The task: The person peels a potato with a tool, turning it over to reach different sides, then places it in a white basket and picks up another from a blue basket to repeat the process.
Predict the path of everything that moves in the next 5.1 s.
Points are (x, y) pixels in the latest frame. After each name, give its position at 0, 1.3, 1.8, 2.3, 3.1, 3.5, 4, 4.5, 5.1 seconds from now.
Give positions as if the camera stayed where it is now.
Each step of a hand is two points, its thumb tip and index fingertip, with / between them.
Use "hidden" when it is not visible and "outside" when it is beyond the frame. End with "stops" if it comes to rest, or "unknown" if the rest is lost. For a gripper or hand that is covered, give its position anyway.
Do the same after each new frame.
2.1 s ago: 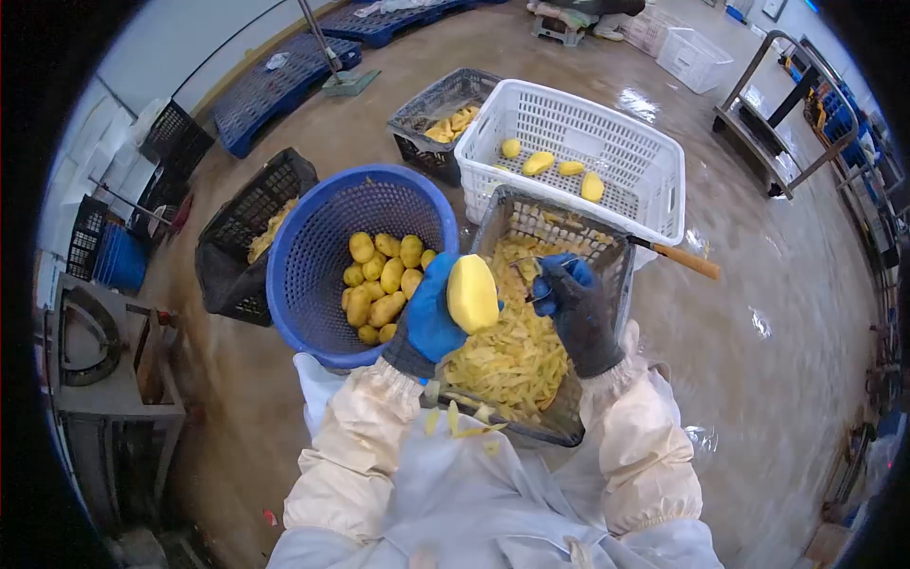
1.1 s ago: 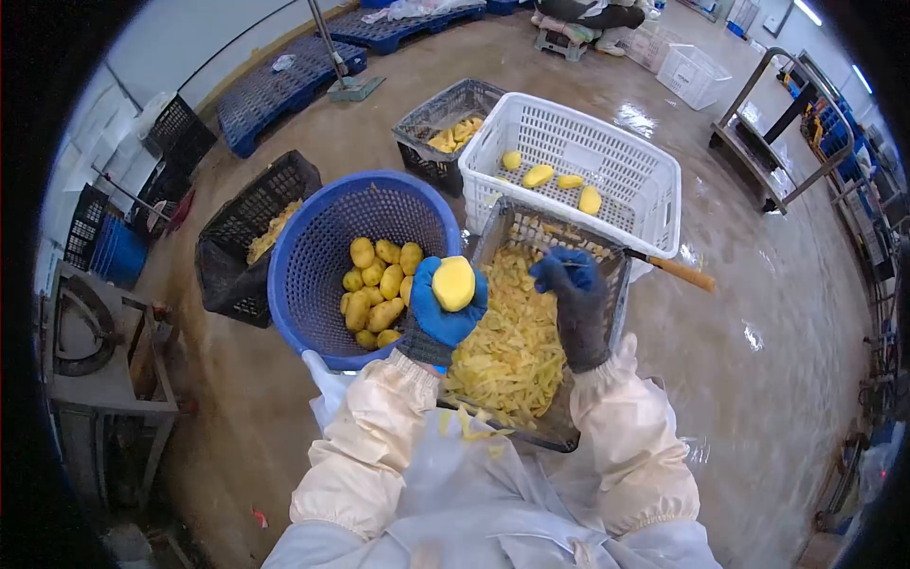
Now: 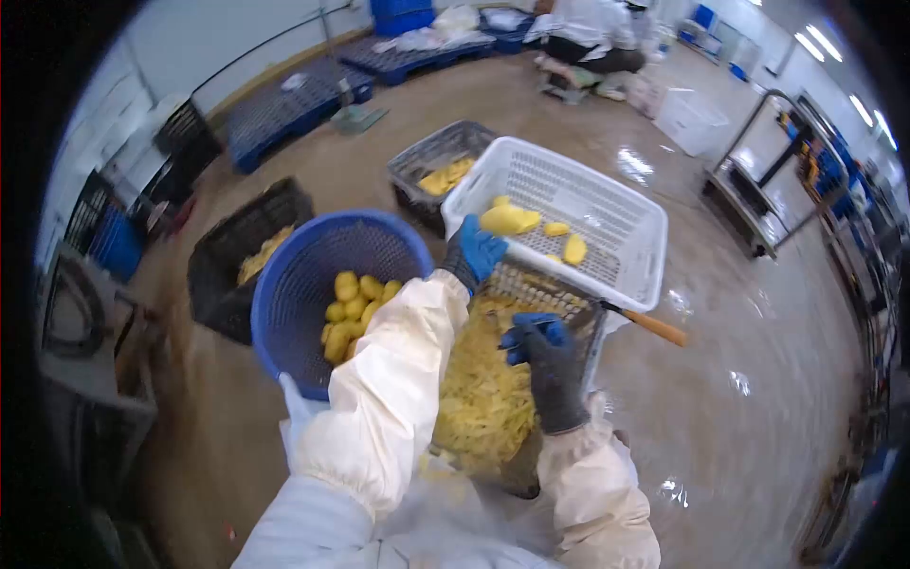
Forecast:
long yellow potato: (337, 343) (357, 310) (408, 345) (445, 382) (445, 367) (438, 364) (444, 349) (438, 347) (442, 355)
metal vegetable peeler: (500, 324) (464, 342) (395, 390) (494, 327) (476, 336) (462, 339) (415, 397) (425, 388) (450, 363)
left hand: (475, 216)/(483, 222) (361, 312)/(361, 307) (385, 317)/(414, 318) (427, 353)/(451, 350) (430, 332)/(459, 338) (421, 327)/(462, 334) (420, 327)/(454, 332) (417, 338)/(445, 325) (422, 331)/(453, 316)
right hand: (524, 323)/(518, 325) (481, 329)/(479, 334) (401, 388)/(406, 382) (499, 317)/(497, 319) (489, 328)/(487, 333) (478, 342)/(478, 339) (422, 400)/(429, 383) (439, 383)/(444, 376) (468, 359)/(470, 356)

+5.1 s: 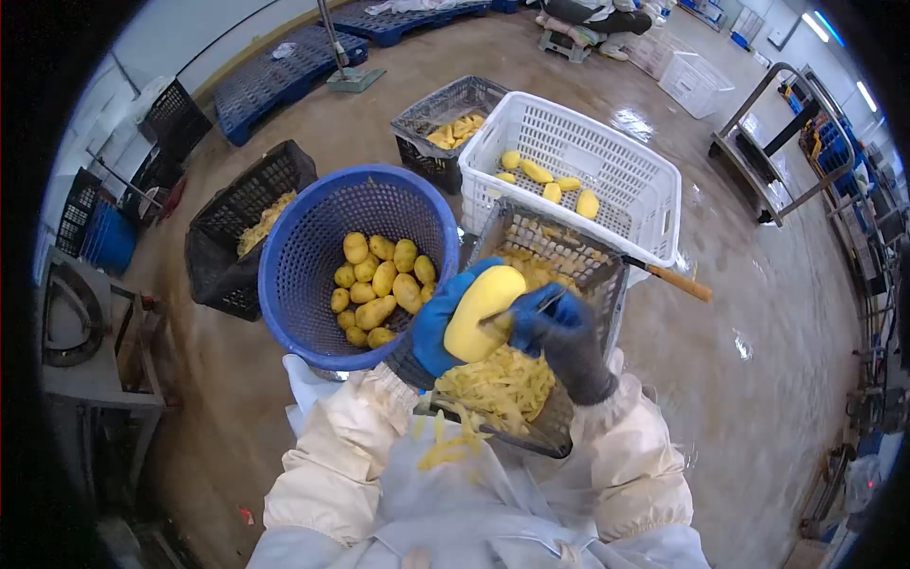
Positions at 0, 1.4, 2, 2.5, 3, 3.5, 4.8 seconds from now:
long yellow potato: (483, 312) (489, 309) (479, 303) (483, 315) (482, 307) (502, 329) (485, 302)
metal vegetable peeler: (500, 319) (566, 283) (490, 314) (524, 290) (557, 285) (573, 263) (470, 350)
left hand: (467, 285)/(495, 269) (469, 282)/(504, 276) (471, 284)/(497, 279) (467, 284)/(505, 290) (456, 273)/(493, 275) (484, 308)/(517, 302) (461, 279)/(502, 280)
right hand: (522, 312)/(521, 310) (561, 282)/(564, 267) (518, 305)/(517, 302) (546, 279)/(540, 282) (570, 271)/(564, 273) (577, 257)/(573, 260) (484, 349)/(488, 337)

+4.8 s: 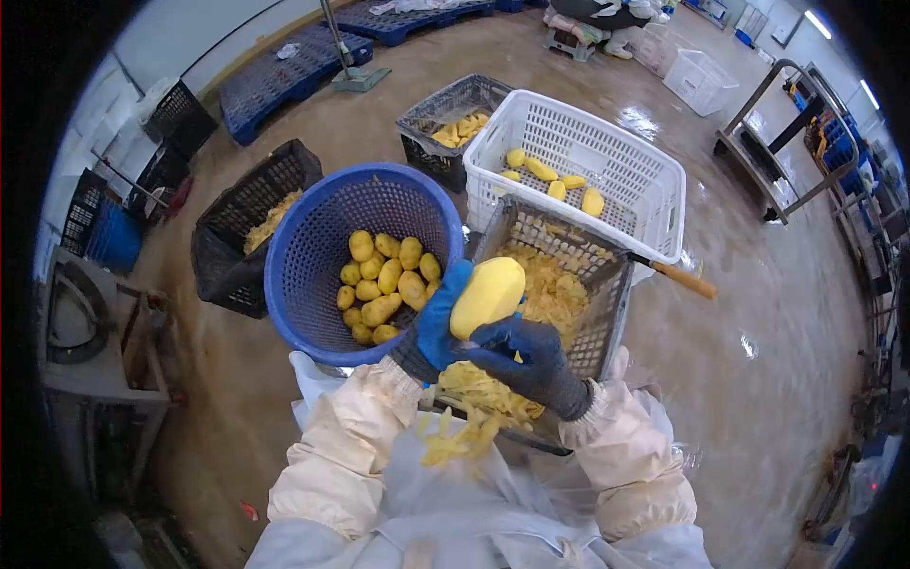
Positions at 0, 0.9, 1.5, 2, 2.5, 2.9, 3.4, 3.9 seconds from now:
long yellow potato: (488, 297) (494, 318) (478, 313) (472, 288) (474, 271) (466, 273) (449, 265) (452, 269)
metal vegetable peeler: (472, 344) (541, 284) (562, 267) (553, 277) (507, 274) (511, 271) (472, 280) (535, 265)
left hand: (463, 274)/(505, 276) (522, 358)/(520, 269) (506, 336)/(504, 260) (458, 264)/(479, 255) (443, 239)/(468, 241) (432, 239)/(455, 243) stops
right hand: (485, 343)/(489, 332) (572, 264)/(563, 271) (576, 262)/(561, 266) (574, 262)/(565, 264) (529, 266)/(528, 266) (539, 256)/(537, 258) (506, 279)/(508, 276) (540, 262)/(539, 262)

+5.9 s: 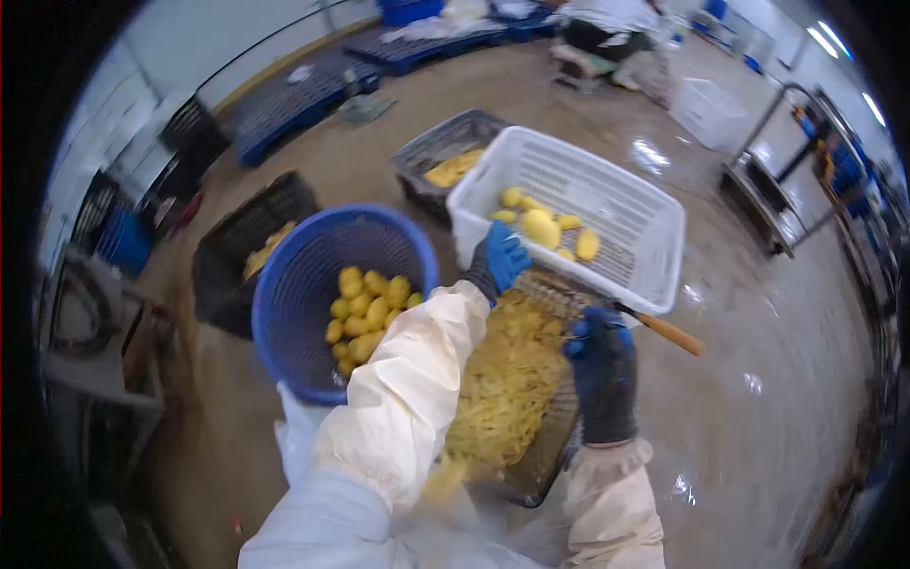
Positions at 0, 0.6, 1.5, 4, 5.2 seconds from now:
long yellow potato: (540, 228) (591, 245) stops
large yellow potato: (391, 327) (391, 327) hidden (430, 379) (433, 401)
metal vegetable peeler: (572, 329) (513, 324) (493, 338) (452, 356) (523, 316)
left hand: (507, 222)/(525, 222) (364, 352)/(361, 336) (413, 330)/(415, 321) (415, 358)/(448, 351) (418, 362)/(462, 367)
right hand: (607, 320)/(593, 313) (535, 317)/(526, 314) (522, 331)/(511, 332) (472, 354)/(474, 352) (531, 315)/(525, 320)

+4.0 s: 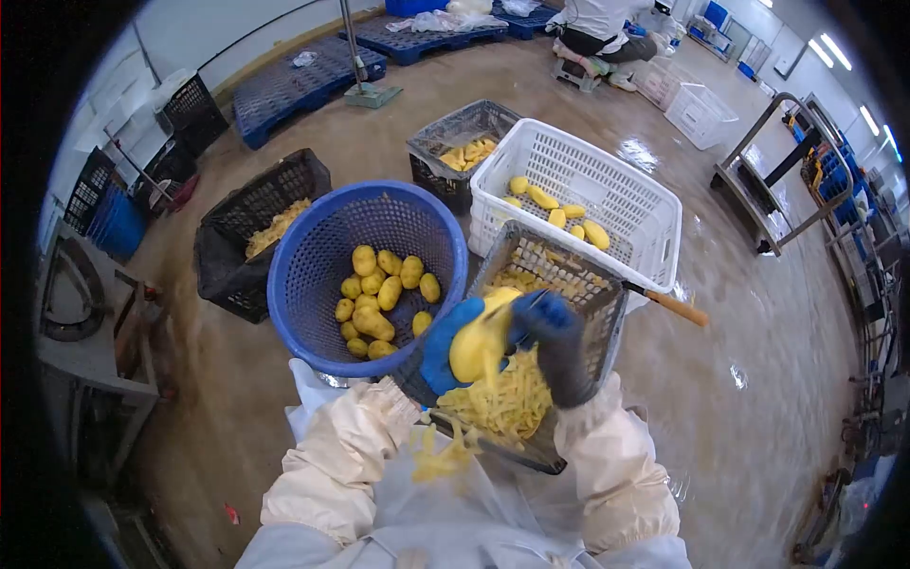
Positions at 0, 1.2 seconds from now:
large yellow potato: (482, 336) (494, 351)
metal vegetable peeler: (506, 312) (566, 277)
left hand: (467, 315)/(492, 312) (478, 315)/(513, 323)
right hand: (526, 308)/(526, 308) (574, 276)/(568, 281)

